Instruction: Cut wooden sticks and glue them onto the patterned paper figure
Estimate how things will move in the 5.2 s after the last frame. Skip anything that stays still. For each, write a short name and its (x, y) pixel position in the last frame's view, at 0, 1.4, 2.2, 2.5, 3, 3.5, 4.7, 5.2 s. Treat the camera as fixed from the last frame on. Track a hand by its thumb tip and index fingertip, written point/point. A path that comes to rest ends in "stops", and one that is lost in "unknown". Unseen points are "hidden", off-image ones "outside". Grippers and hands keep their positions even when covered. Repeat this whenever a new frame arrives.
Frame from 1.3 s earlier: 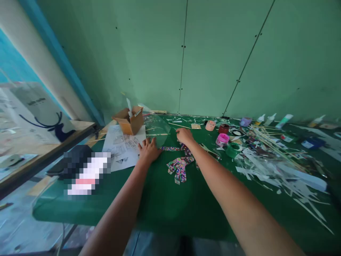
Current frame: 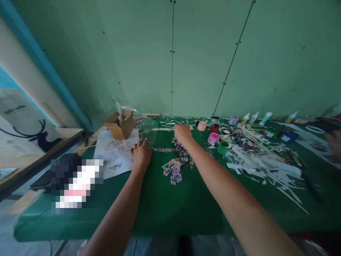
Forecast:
wooden stick: (163, 129) (161, 132) (160, 132) (166, 134) (166, 132) (167, 133) (179, 144) (191, 185)
wooden stick: (163, 129) (160, 132) (160, 132) (166, 135) (165, 133) (165, 134) (165, 145) (165, 145)
left hand: (151, 148)/(150, 143) (146, 124)/(151, 125) (149, 126)/(151, 124) (164, 129)/(166, 128) (166, 130)/(167, 132) (166, 130)/(166, 133) (186, 144)/(187, 144) (204, 180)/(202, 182)
right hand: (177, 130)/(175, 130) (185, 139)/(182, 144) (184, 124)/(178, 128) (180, 141)/(178, 145) (180, 142)/(176, 144) (184, 138)/(183, 139) (200, 144)/(198, 142) (224, 176)/(225, 177)

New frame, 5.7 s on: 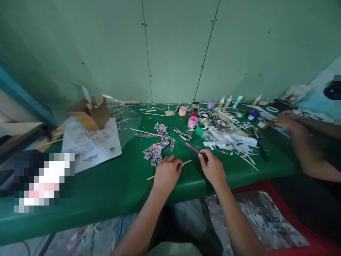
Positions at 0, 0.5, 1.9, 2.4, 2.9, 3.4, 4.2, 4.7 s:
pink craft knife: (197, 151) (198, 162) (192, 170) (191, 171) (193, 172) (191, 171) (191, 170) (194, 175)
right hand: (200, 155)/(200, 152) (202, 168)/(198, 160) (198, 180)/(191, 166) (200, 186)/(192, 170) (201, 185)/(192, 169) (201, 187)/(193, 170) (199, 183)/(191, 169) (199, 182)/(195, 171)

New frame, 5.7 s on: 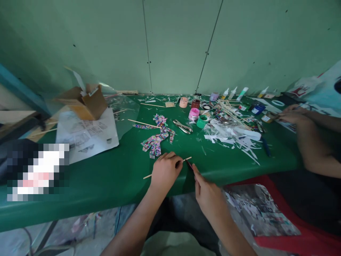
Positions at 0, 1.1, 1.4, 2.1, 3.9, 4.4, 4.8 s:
wooden stick: (167, 168) (168, 169) (167, 170) (160, 143) (165, 147) (162, 167) (163, 168)
pink craft knife: (192, 169) (191, 169) (202, 165) (204, 149) (204, 149) (203, 150) (200, 149)
left hand: (180, 161)/(182, 163) (179, 161)/(180, 163) (180, 161)/(180, 162) (175, 140)/(175, 141) (181, 148)/(181, 147) (182, 164)/(181, 165) (182, 163)/(182, 165)
right hand: (198, 180)/(193, 165) (203, 186)/(194, 167) (208, 173)/(203, 161) (177, 129)/(184, 144) (237, 172)/(237, 168) (204, 150)/(205, 151) (199, 152)/(202, 148)

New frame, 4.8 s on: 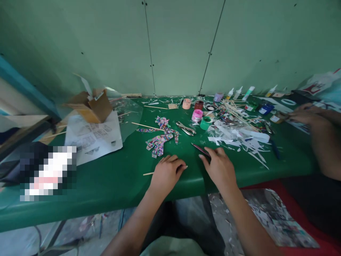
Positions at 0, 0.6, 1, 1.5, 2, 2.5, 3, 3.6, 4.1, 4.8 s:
wooden stick: (165, 171) (165, 172) (165, 172) (165, 173) (161, 173) (165, 170) (184, 174) (192, 177) (193, 177) (196, 179)
pink craft knife: (202, 151) (196, 173) (195, 174) (194, 173) (192, 171) (207, 167) (199, 178) (210, 181) (210, 182) (213, 183)
left hand: (184, 166)/(184, 168) (184, 166)/(185, 167) (183, 165)/(185, 167) (184, 165)/(185, 167) (180, 167)/(179, 169) (165, 172)/(173, 176) (194, 187)/(182, 188) (202, 185)/(192, 185) (202, 185)/(193, 184) (208, 186)/(196, 187)
right hand: (202, 155)/(205, 151) (202, 183)/(195, 168) (200, 183)/(193, 169) (199, 186)/(191, 169) (204, 186)/(192, 168) (206, 170)/(201, 159) (199, 181)/(188, 170) (205, 184)/(197, 176) (207, 185)/(197, 178) (209, 185)/(200, 178)

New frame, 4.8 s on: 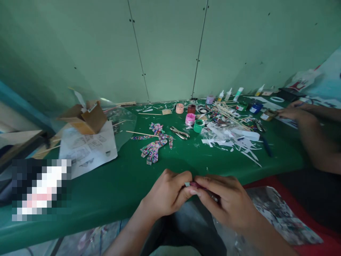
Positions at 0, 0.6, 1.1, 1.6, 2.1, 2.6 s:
wooden stick: (186, 184) (186, 175) (159, 152) (140, 136) (140, 139) (142, 137)
pink craft knife: (200, 187) (221, 168) (203, 152) (197, 153) stops
left hand: (197, 191)/(188, 192) (197, 181)/(184, 183) (150, 131)/(148, 147) (153, 131)/(156, 130) stops
right hand: (199, 190)/(191, 183) (212, 166)/(204, 166) (198, 152)/(195, 149) (203, 134)/(202, 135) (215, 120)/(211, 117) (226, 121)/(224, 121)

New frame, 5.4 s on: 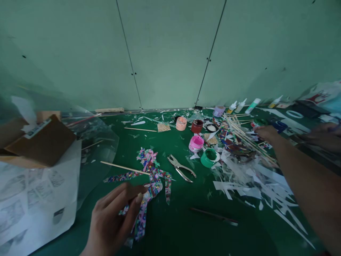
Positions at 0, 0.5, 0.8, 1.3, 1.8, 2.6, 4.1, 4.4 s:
small clear plastic bag: hidden hidden hidden (250, 124) (250, 118) (196, 143) (152, 199) (152, 201)
left hand: (139, 197)/(144, 192) (140, 196)/(146, 191) (140, 197)/(148, 190) (141, 199)/(149, 192) (142, 200)/(151, 192) (152, 190)/(154, 180) (149, 187)/(146, 195) (154, 191)/(150, 196)
right hand: (255, 131)/(252, 132) (239, 128)/(245, 129) (241, 128)/(246, 126) (252, 118)/(251, 119) (255, 113)/(251, 114) (195, 135)/(202, 136) (149, 199)/(156, 194) (148, 208)/(153, 198)

